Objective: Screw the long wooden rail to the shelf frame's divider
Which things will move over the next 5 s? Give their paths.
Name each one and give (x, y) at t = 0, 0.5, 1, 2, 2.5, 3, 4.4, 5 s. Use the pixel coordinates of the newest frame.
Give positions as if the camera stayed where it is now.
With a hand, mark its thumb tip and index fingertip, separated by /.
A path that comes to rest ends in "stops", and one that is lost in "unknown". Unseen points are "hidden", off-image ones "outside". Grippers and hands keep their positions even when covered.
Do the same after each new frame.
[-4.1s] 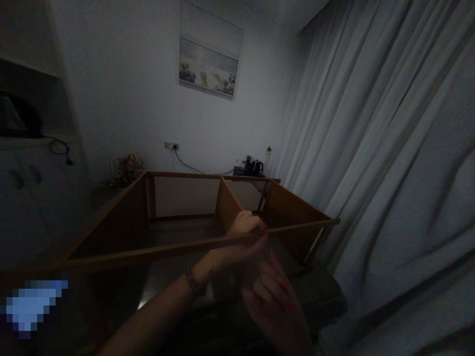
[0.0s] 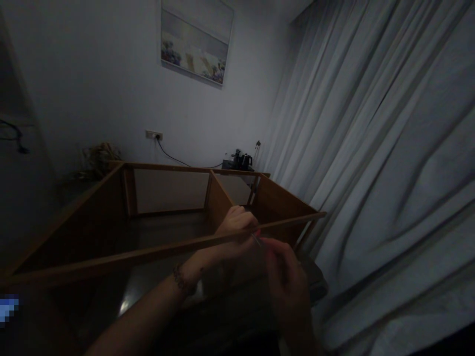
left hand: (256, 230)/(252, 233) (256, 229)/(252, 233) (257, 230)/(250, 233) (255, 230)/(251, 233) (256, 229)/(252, 232) (255, 229)/(252, 233) (252, 233)/(251, 215) (253, 231)/(252, 222)
right hand: (269, 252)/(263, 242) (266, 253)/(260, 266) (257, 258)/(241, 258) (280, 244)/(255, 259) (251, 262)/(241, 256) (268, 256)/(260, 245) (269, 254)/(265, 236) (270, 248)/(266, 281)

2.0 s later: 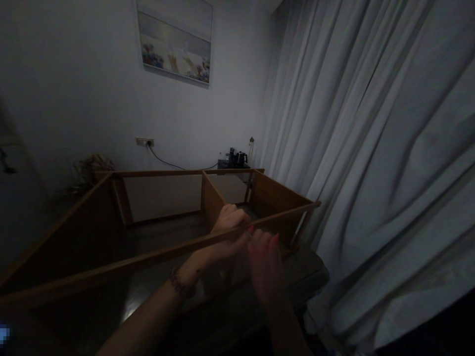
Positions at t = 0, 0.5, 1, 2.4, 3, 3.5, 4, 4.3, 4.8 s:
left hand: (249, 226)/(246, 230) (250, 225)/(247, 229) (249, 226)/(246, 230) (247, 229)/(244, 212) (248, 228)/(246, 219) (246, 227)/(246, 224) stops
right hand: (273, 238)/(251, 255) (246, 259)/(237, 253) (263, 251)/(254, 241) (264, 249)/(259, 231) (264, 243)/(264, 275) (254, 259)/(240, 243) (262, 259)/(250, 242) (263, 261)/(251, 249) (266, 234)/(257, 226)

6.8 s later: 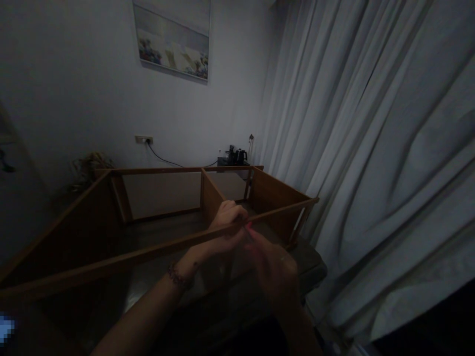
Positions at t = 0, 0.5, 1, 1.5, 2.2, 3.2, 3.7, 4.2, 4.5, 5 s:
right hand: (253, 250)/(247, 234) (254, 241)/(249, 233) (250, 251)/(246, 243) (265, 239)/(253, 228) (253, 240)/(245, 225) (262, 243)/(263, 224) (257, 255)/(243, 237) (245, 249)/(246, 246) (268, 227)/(271, 216) (267, 244)/(270, 230)

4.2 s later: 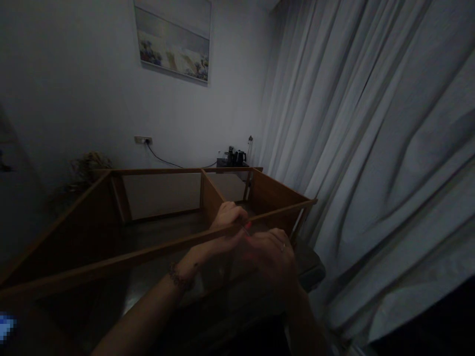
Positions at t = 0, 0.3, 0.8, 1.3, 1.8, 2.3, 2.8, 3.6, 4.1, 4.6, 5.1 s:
right hand: (245, 249)/(246, 246) (267, 227)/(270, 217) (267, 244)/(270, 231) (253, 240)/(261, 256) (256, 238)/(252, 267) (248, 249)/(247, 236) (247, 253)/(245, 241) (251, 240)/(255, 251) (254, 244)/(253, 249) (253, 242)/(254, 252) (258, 243)/(253, 234)

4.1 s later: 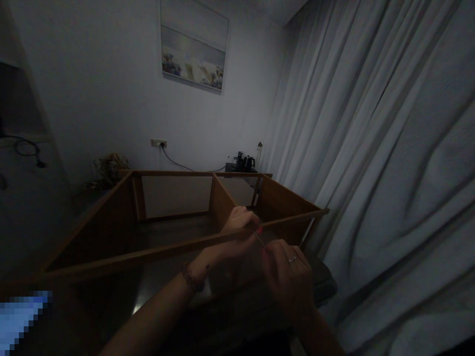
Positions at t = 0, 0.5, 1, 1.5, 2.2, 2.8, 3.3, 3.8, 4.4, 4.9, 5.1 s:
right hand: (266, 250)/(264, 256) (264, 248)/(265, 259) (270, 250)/(264, 240) (278, 243)/(260, 252) (264, 253)/(249, 251) (272, 252)/(264, 248) (273, 247)/(257, 261) (263, 254)/(250, 251) (271, 250)/(265, 247) (270, 248)/(250, 259) (269, 250)/(257, 235)

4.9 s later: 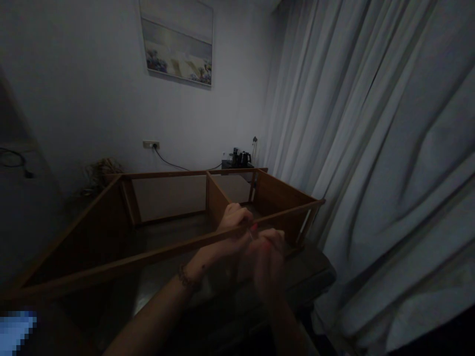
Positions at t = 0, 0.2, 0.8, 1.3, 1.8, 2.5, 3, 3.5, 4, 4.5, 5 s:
right hand: (265, 243)/(247, 255) (264, 245)/(252, 231) (253, 251)/(239, 240) (269, 244)/(259, 247) (265, 240)/(248, 238) (260, 249)/(245, 255) (264, 250)/(261, 246) (282, 237)/(265, 254) (257, 246)/(243, 253) (260, 250)/(259, 237) (274, 256)/(257, 249)

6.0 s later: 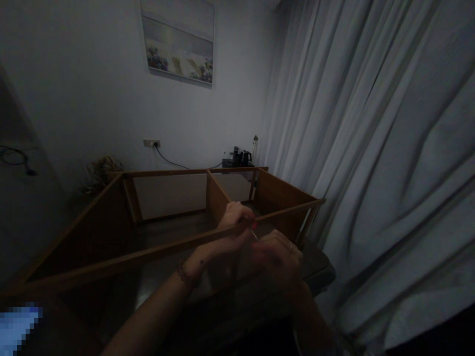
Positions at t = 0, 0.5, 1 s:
right hand: (254, 252)/(252, 255) (271, 237)/(263, 230) (263, 243)/(253, 243)

